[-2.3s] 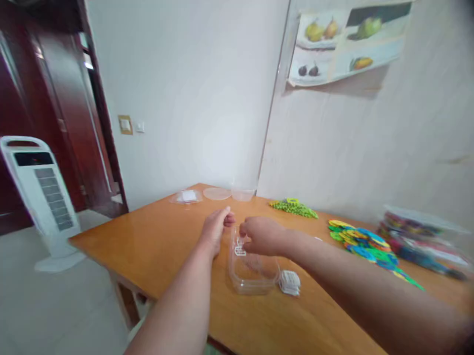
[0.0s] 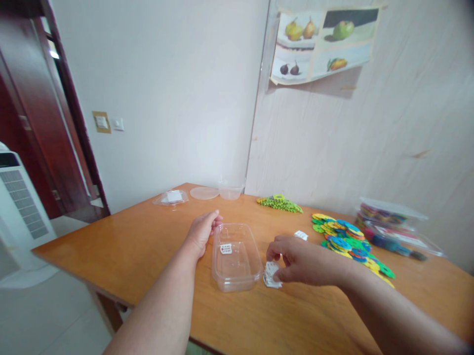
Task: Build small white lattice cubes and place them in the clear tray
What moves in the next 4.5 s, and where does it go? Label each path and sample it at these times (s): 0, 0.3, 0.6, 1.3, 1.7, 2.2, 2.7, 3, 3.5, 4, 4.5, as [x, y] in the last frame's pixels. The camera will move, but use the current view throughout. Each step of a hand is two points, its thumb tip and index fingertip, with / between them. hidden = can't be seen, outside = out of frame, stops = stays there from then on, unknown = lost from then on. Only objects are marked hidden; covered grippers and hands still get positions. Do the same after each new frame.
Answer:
white lattice piece: [272, 270] [272, 270] [276, 249] [273, 238] [240, 218] [229, 217] [227, 246] [224, 248] stops
right hand: [281, 277]/[273, 265] [281, 278]/[271, 265] [274, 254]/[275, 250] [275, 232]/[278, 236] [245, 216]/[249, 218] [230, 221]/[233, 214] [235, 250]/[231, 241] [230, 250]/[228, 243] [230, 248]/[230, 245] [229, 242]/[232, 240] [277, 254]/[275, 254]

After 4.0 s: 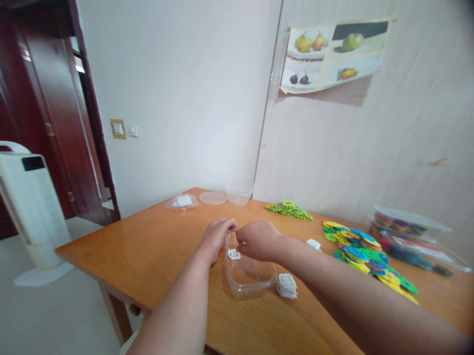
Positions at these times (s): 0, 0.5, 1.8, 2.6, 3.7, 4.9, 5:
white lattice piece: [287, 282] [287, 282] [248, 219] [241, 222] [234, 253] stops
right hand: [241, 248]/[244, 246] [291, 263]/[288, 263] [251, 225]/[255, 221] [250, 224]/[249, 226] [241, 255]/[238, 248] [251, 231]/[252, 233] [262, 232]/[263, 235]

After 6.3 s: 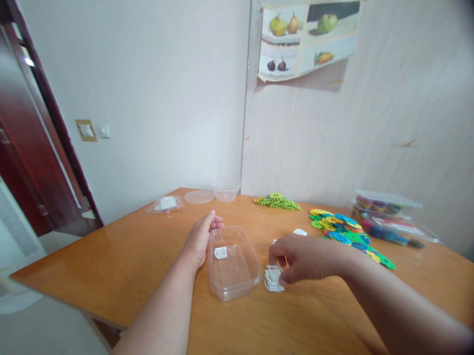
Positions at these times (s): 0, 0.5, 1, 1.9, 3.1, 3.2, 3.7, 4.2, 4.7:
white lattice piece: [273, 272] [240, 224] [225, 227] [225, 224] [221, 253] stops
left hand: [213, 212]/[221, 221] [224, 217]/[228, 219] [224, 219]/[226, 223] [225, 218]/[228, 224] [216, 218]/[216, 221] [217, 219]/[216, 221] [215, 220]/[215, 223] [214, 223]/[215, 226] [211, 220]/[216, 223]
right hand: [287, 284]/[278, 271] [241, 231]/[246, 223] [234, 230]/[226, 221] [231, 224]/[231, 222] [229, 253]/[224, 245] [228, 255]/[224, 248] [227, 258]/[227, 255] [226, 246]/[229, 243] [281, 279]/[274, 264]

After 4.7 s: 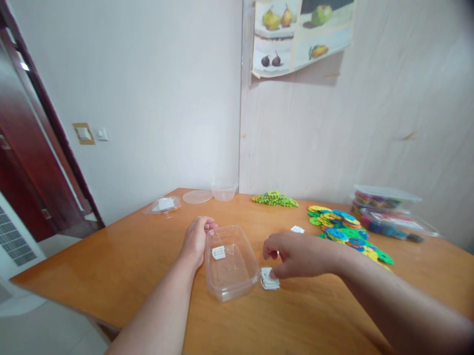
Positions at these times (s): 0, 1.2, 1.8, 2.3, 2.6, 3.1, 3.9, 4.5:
white lattice piece: [269, 275] [219, 251] stops
white lattice piece: hidden [269, 277] [269, 277] [269, 277] [269, 277] [268, 275] [224, 216] [219, 220]
right hand: [275, 277]/[269, 261] [231, 251]/[227, 246] [225, 254]/[223, 249] [233, 239]/[231, 238] [270, 250]/[269, 252] [279, 283]/[272, 271] [228, 221]/[228, 214] [220, 222]/[224, 221]

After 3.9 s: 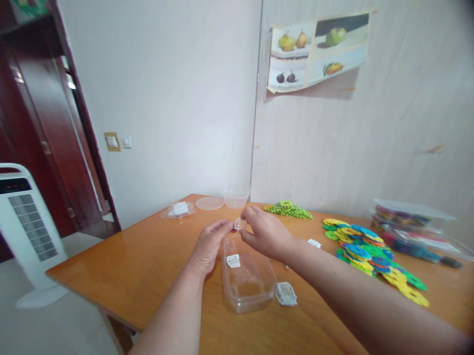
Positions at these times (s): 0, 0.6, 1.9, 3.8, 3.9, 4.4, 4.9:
white lattice piece: [240, 224] [236, 228] [232, 261] [234, 258] stops
left hand: [232, 224]/[236, 227] [234, 227]/[235, 225] [227, 228]/[228, 228] [230, 234]/[232, 234] [231, 233]/[232, 234] [230, 231]/[230, 235] [223, 226]/[225, 232]
right hand: [244, 229]/[244, 222] [237, 230]/[240, 229] [239, 265]/[237, 265] unknown

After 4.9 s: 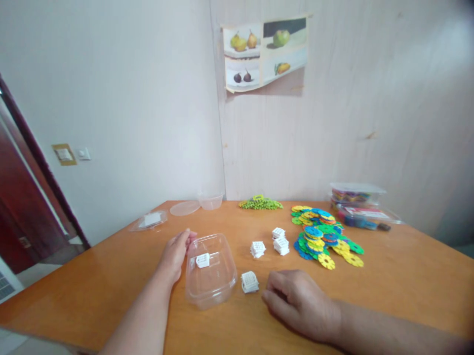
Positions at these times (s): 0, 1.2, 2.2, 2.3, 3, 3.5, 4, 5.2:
clear plastic tray: [210, 269] [210, 269] [210, 269] [210, 269] [226, 277] [247, 294] [260, 305] [260, 305]
stack of white lattice pieces: [250, 282] [250, 282] [285, 279] [286, 280] [291, 287] stops
white lattice piece: hidden hidden [251, 287] [251, 287] outside [275, 306] [276, 286] [274, 287]
left hand: [191, 231]/[196, 236] [181, 260]/[185, 258] [196, 263]/[192, 256] [196, 263]/[192, 256] [207, 272]/[204, 260] [223, 285]/[216, 271] [263, 297]/[260, 278] [240, 281]/[235, 272]
right hand: [270, 294]/[276, 304] [260, 300]/[249, 260] [283, 284]/[273, 268] [275, 292]/[265, 271] outside [291, 312]/[291, 319] [292, 297]/[292, 297] [292, 303]/[284, 290]

